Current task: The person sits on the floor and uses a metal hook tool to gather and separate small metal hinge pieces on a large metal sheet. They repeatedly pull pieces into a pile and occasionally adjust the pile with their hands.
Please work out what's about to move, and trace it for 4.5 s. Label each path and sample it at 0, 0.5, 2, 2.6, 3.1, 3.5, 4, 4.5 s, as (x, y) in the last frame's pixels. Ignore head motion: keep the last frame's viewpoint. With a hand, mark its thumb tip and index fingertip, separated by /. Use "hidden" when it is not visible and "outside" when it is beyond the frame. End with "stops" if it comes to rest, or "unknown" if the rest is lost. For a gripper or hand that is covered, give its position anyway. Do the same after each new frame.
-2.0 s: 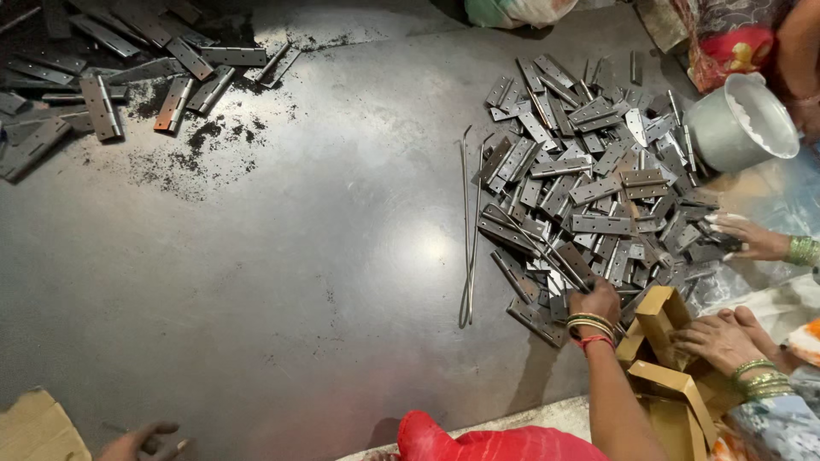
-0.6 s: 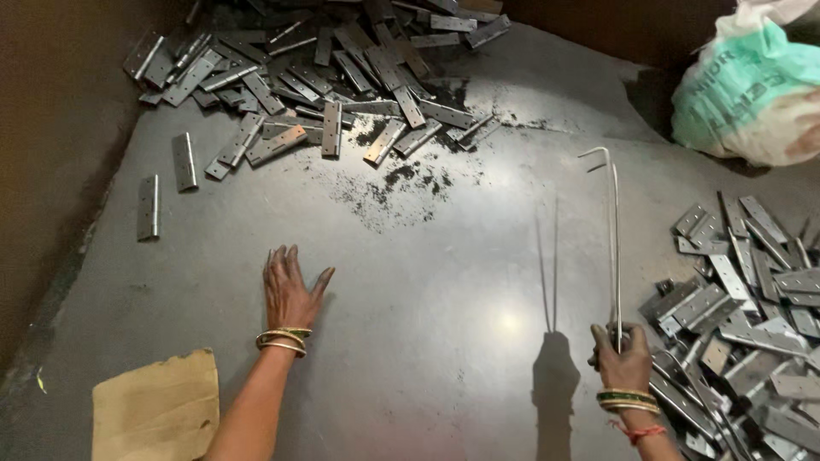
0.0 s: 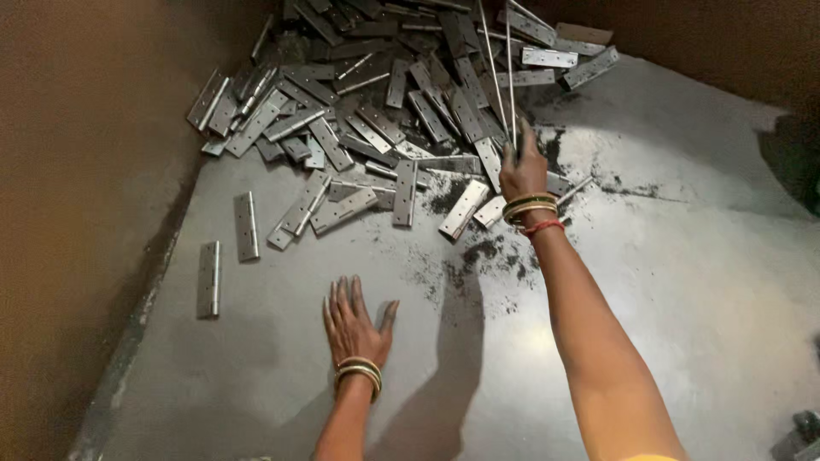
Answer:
two-pronged metal hook tool: (501, 77) (480, 41) (497, 46) (452, 42) (508, 166) (335, 100) (274, 111) (482, 247)
steel hinge: (305, 202) (305, 202) (305, 202) (305, 202) (305, 202) (305, 202) (305, 202) (305, 229)
right hand: (509, 144)/(523, 118) (483, 88)/(483, 78) (493, 105)/(501, 88) (462, 97)/(459, 77) (552, 216)/(538, 201) (388, 161)/(378, 144) (326, 159)/(310, 142) (544, 302)/(522, 274)

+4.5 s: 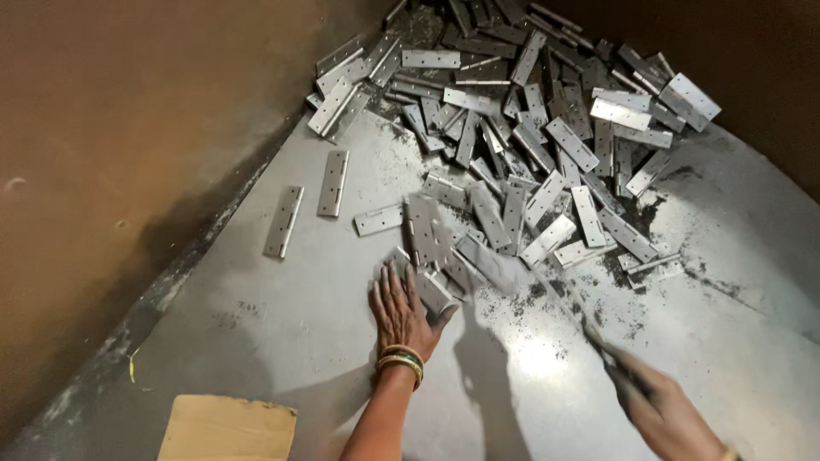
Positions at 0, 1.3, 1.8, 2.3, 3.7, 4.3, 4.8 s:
two-pronged metal hook tool: (551, 292) (540, 229) (582, 140) (568, 70) (568, 239) (525, 160) (606, 249)
steel hinge: (547, 241) (550, 243) (543, 274) stops
dark steel hinge: hidden (523, 355) (525, 425) stops
right hand: (603, 369)/(585, 333) (597, 308)/(588, 286) (592, 214)/(604, 187) (583, 136)/(590, 119) (599, 325)/(599, 288) (538, 224)/(540, 201) (637, 333)/(642, 294)

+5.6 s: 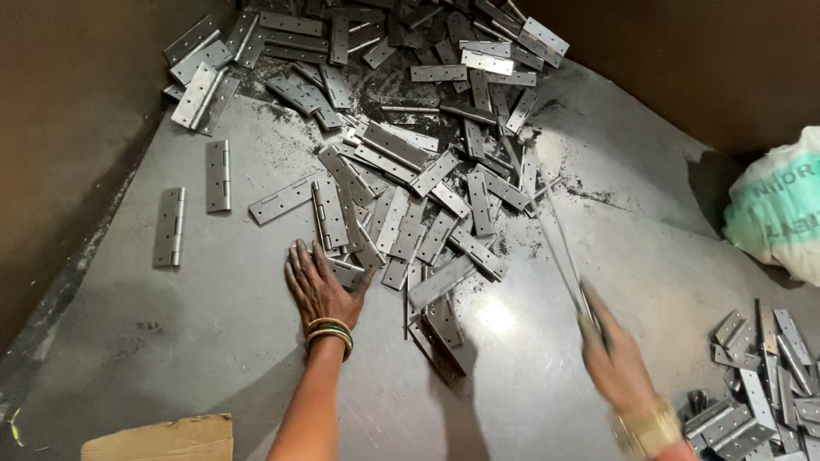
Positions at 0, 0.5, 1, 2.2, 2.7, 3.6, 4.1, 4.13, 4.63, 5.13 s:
two-pronged metal hook tool: (556, 243) (519, 213) (542, 109) (504, 112) (449, 79) (517, 199) (470, 158) (471, 164) (447, 158) (321, 46)
steel hinge: (441, 282) (422, 297) stops
left hand: (373, 268)/(308, 238) (375, 269)/(311, 239) (373, 264)/(310, 233) (375, 262)/(314, 233) (375, 259)/(313, 232) (376, 262)/(312, 231) (371, 259)/(306, 228) (370, 259)/(307, 228) (367, 253)/(306, 224) (368, 252)/(306, 221)
right hand: (581, 325)/(583, 290) (540, 289)/(548, 254) (542, 169)/(558, 144) (521, 168)/(527, 149) (457, 105)/(461, 86) (552, 267)/(548, 245) (490, 221)/(491, 199) (495, 238)/(495, 216) (467, 222)/(469, 194) (355, 132)/(352, 108)

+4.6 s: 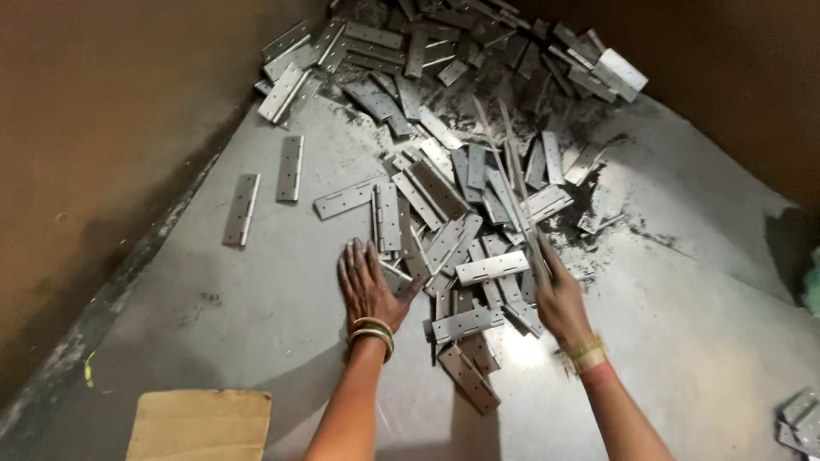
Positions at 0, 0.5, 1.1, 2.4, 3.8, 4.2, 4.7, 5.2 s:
two-pronged metal hook tool: (512, 186) (397, 67) (324, 122) (317, 80) (365, 111) (398, 112) (446, 160) (427, 109)
steel hinge: (290, 168) (290, 168) (283, 159) (285, 206) stops
open steel hinge: (286, 44) (286, 44) (199, 96) (122, 252) stops
right hand: (528, 254)/(531, 224) (419, 152)/(418, 127) (381, 194)/(379, 173) (333, 124)/(334, 92) (423, 170)/(413, 153) (437, 158)/(431, 141) (490, 200)/(491, 211) (480, 173)/(464, 144)

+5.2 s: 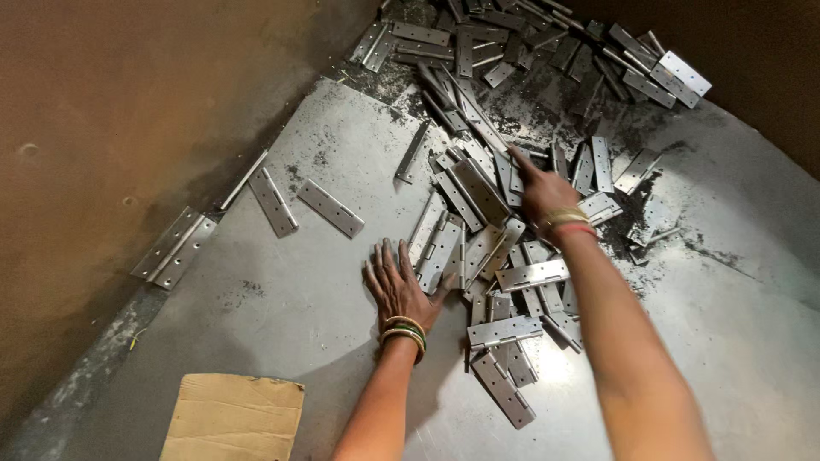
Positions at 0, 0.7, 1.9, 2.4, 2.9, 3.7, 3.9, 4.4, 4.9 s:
two-pronged metal hook tool: (477, 115) (522, 249) (329, 239) (282, 234) (446, 290) (538, 259) (574, 336) (622, 427) (566, 155)
steel hinge: (273, 202) (273, 202) (273, 202) (248, 213) (302, 290) stops
steel hinge: (331, 207) (331, 207) (331, 207) (331, 207) (384, 241) hidden hidden hidden hidden
left hand: (453, 277)/(396, 238) (447, 287)/(396, 246) (369, 390)/(315, 333) (369, 385)/(314, 328) (377, 374)/(307, 327) (379, 377)/(316, 331) (378, 380)/(316, 334) (373, 381)/(319, 331) (376, 376)/(320, 328)
right hand: (528, 183)/(513, 153) (540, 336)/(551, 298) (388, 308)/(381, 271) (344, 282)/(333, 248) (525, 378)/(509, 339) (579, 338)/(577, 305) (600, 444)/(606, 406) outside (578, 199)/(580, 180)

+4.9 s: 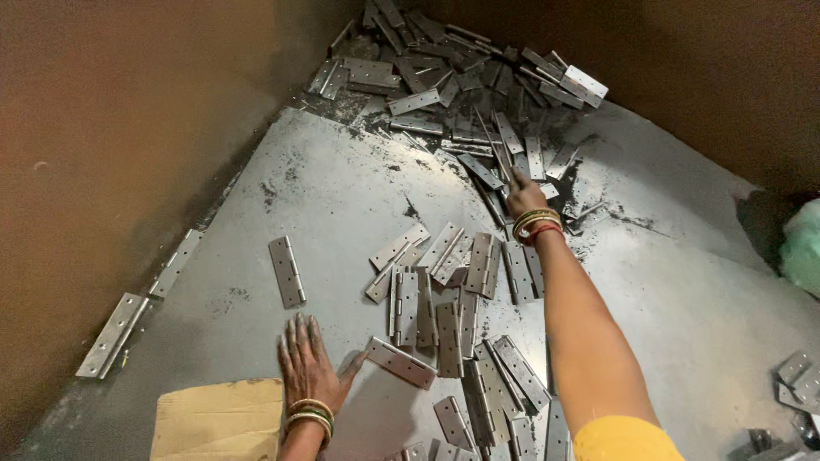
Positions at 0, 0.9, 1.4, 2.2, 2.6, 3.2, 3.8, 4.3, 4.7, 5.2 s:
two-pronged metal hook tool: (497, 150) (556, 160) (576, 230) (504, 161) (502, 149) (581, 164) (617, 277) (616, 249) (578, 180) (557, 233)
left hand: (361, 353)/(305, 317) (362, 355)/(305, 322) (363, 359)/(308, 327) (365, 360)/(309, 326) (366, 362)/(311, 329) (365, 358)/(310, 325) (363, 363)/(311, 329) (365, 366)/(313, 334) (366, 356)/(313, 323) (367, 354)/(313, 322)
right hand: (512, 184)/(512, 170) (560, 195)/(566, 179) (613, 280)/(610, 252) (519, 209)/(522, 189) (509, 178)/(509, 161) (590, 208)/(595, 191) (669, 335)/(661, 310) (638, 301)/(636, 279) (579, 221)/(588, 205) (576, 279)/(579, 255)

